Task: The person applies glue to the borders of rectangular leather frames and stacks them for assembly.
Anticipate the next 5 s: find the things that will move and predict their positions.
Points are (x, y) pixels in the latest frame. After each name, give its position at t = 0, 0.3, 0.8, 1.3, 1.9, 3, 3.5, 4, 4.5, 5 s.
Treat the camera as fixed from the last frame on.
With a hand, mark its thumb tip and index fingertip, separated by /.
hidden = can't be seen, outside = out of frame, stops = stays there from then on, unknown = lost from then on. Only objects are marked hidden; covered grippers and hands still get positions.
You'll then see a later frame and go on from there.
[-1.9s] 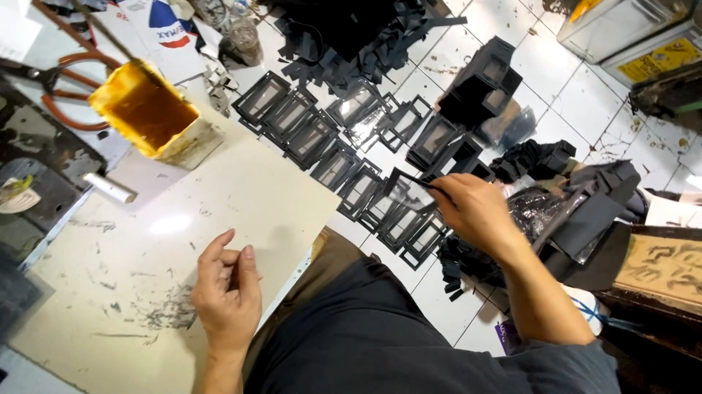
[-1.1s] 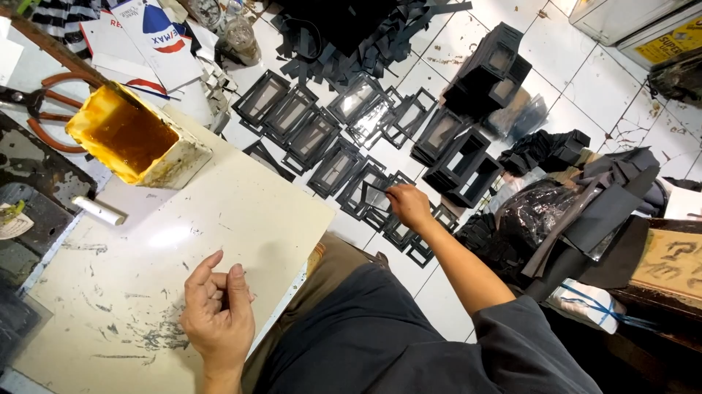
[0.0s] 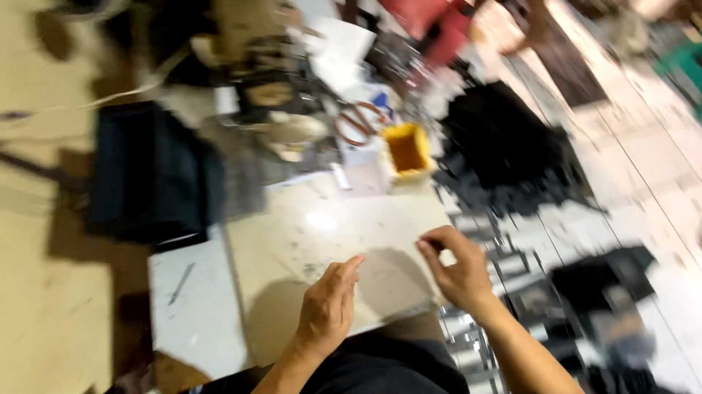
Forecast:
small white glue applicator: (340, 176) (340, 176) (373, 194) (425, 158) (415, 161) (320, 216) (304, 218) (306, 232) (310, 266) (326, 314)
black rectangular leather frame: hidden hidden hidden (184, 228) (340, 279) (328, 272) stops
left hand: (354, 278)/(359, 255) (176, 271)/(156, 257) (154, 230)/(147, 218) (153, 268)/(147, 239) (310, 259)/(298, 228) (311, 273)/(287, 220) (309, 273)/(281, 217) stops
right hand: (418, 244)/(423, 240) (342, 205)/(354, 186) (384, 200)/(384, 187) (431, 160)/(432, 145) (418, 158)/(418, 150) (339, 212)/(332, 201) (317, 214)/(314, 209) (321, 230)/(317, 220) (329, 265)/(322, 256) (359, 318)/(335, 303)

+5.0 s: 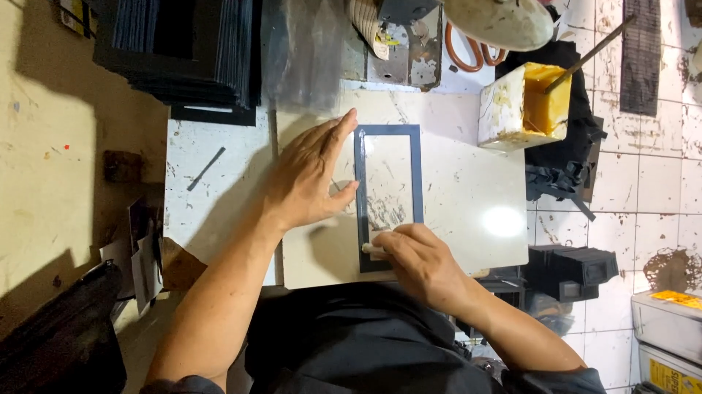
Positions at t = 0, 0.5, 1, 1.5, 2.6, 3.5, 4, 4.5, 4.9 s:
small white glue applicator: (376, 250) (451, 254) (538, 96) (544, 108) (361, 172) (383, 230) (535, 86) (535, 102) (503, 158)
black rectangular leather frame: (389, 198) (389, 198) (399, 195) (400, 206) (409, 202) (409, 202) (404, 191) (396, 189) (401, 193)
left hand: (352, 187)/(348, 110) (349, 185)/(345, 112) (365, 254)/(364, 246) (326, 223)/(316, 168) (336, 190)/(339, 157) (341, 198)/(338, 171) (366, 210)/(378, 200) (352, 193)/(331, 142) (358, 173)/(357, 112)
right hand: (394, 259)/(380, 237) (478, 264)/(477, 248) (543, 99)/(547, 87) (558, 104)/(558, 93) (370, 172)/(367, 156) (393, 237)/(383, 219) (543, 89)/(546, 74) (545, 97)/(543, 89) (519, 151)/(509, 138)

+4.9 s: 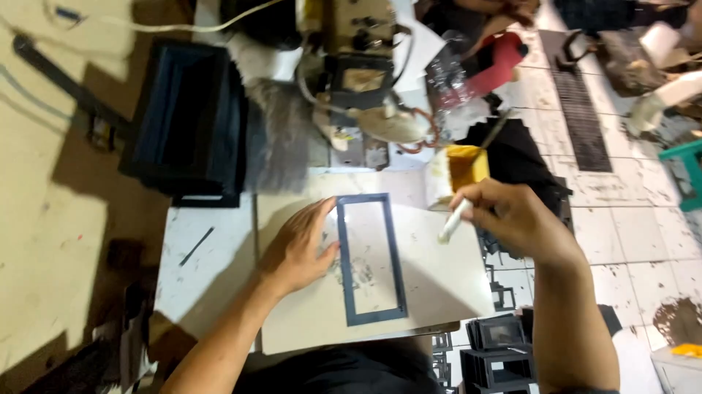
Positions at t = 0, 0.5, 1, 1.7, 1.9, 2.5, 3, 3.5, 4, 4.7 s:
small white glue applicator: (454, 220) (356, 194) (356, 208) (357, 271) (360, 297) (468, 227) (464, 167) (477, 174) (374, 245) (338, 253)
left hand: (337, 246)/(329, 197) (339, 247)/(326, 190) (339, 247)/(325, 190) (337, 246)/(324, 191) (340, 246)/(326, 191) (342, 247)/(338, 201) (324, 296)/(337, 297) (308, 274)/(303, 248) (324, 256)/(323, 241) (322, 248)/(315, 241)
right hand: (464, 213)/(456, 204) (361, 192)/(359, 186) (361, 208)/(358, 198) (370, 278)/(358, 261) (376, 304)/(361, 286) (488, 227)/(486, 219) (471, 165)/(470, 155) (484, 169)/(485, 162) (385, 249)/(379, 234) (352, 256)/(341, 243)

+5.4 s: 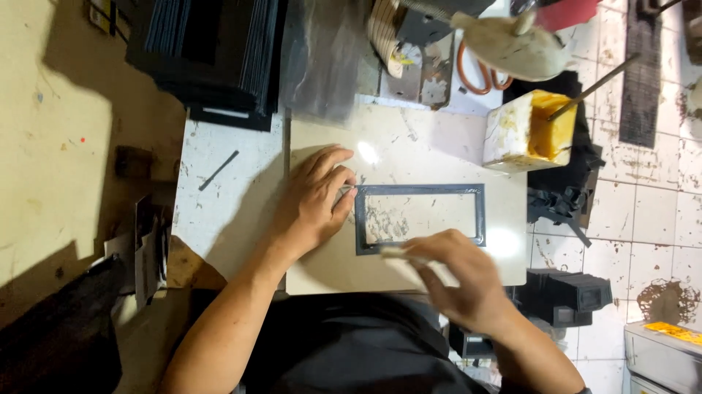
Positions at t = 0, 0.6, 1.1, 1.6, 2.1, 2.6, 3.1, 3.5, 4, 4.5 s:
small white glue applicator: (396, 253) (434, 108) (442, 118) stops
black rectangular leather frame: (420, 219) (420, 219) (412, 223) (394, 224) stops
clear plastic sheet: hidden hidden (332, 36) (332, 36) (332, 36) (331, 45) (321, 46) (323, 49) (327, 53) (330, 47)
left hand: (353, 191)/(347, 185) (368, 253)/(358, 236) (338, 99)/(326, 59) (335, 93)/(324, 71) (329, 86)/(334, 71) (338, 40)/(336, 36) (319, 17)/(317, 1) (337, 7)/outside (338, 15)/outside (324, 3)/(326, 11)
right hand: (413, 265)/(413, 252) (419, 145)/(423, 120) (458, 192)/(462, 170) (453, 207)/(453, 186) (423, 188)/(425, 163) (384, 136)/(385, 113) (386, 131)/(380, 96) (364, 137)/(353, 96) (349, 120)/(351, 90) (349, 122)/(350, 97)

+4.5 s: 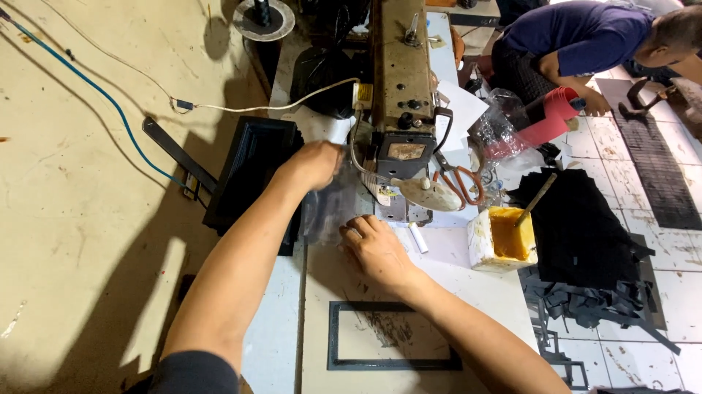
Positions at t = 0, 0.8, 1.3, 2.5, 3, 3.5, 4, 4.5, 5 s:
clear plastic sheet: (330, 195) (329, 251) (361, 318) (391, 345) stops
left hand: (324, 168)/(326, 172) (293, 280)/(301, 265) (281, 331)/(273, 324) (336, 356)/(329, 368) (335, 353)/(328, 362) (332, 358)/(326, 366) (335, 353)/(327, 364) (334, 354)/(326, 365) (333, 351)/(323, 360)
right hand: (344, 249)/(343, 230) (355, 206)/(336, 195) (446, 340)/(419, 316) (456, 351)/(463, 353) (457, 350)/(462, 355) stops

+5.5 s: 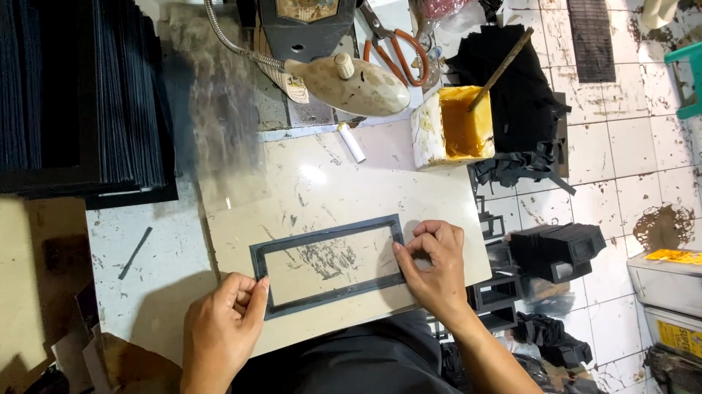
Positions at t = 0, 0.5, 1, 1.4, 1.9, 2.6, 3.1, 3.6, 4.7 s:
left hand: (266, 286)/(256, 298) (340, 304)/(337, 286) (306, 323)/(296, 300) (292, 324)/(273, 300) (284, 324)/(269, 304) (296, 265)/(285, 237) (343, 260)/(333, 231) (391, 270)/(372, 223) (206, 264)/(203, 259)
right hand: (396, 249)/(405, 254) (376, 273)/(406, 235) (408, 274)/(440, 231) (298, 286)/(304, 222) (270, 277)/(281, 212) (313, 232)/(335, 197) (383, 219)/(413, 192) (396, 232)/(428, 198) (262, 284)/(282, 188)

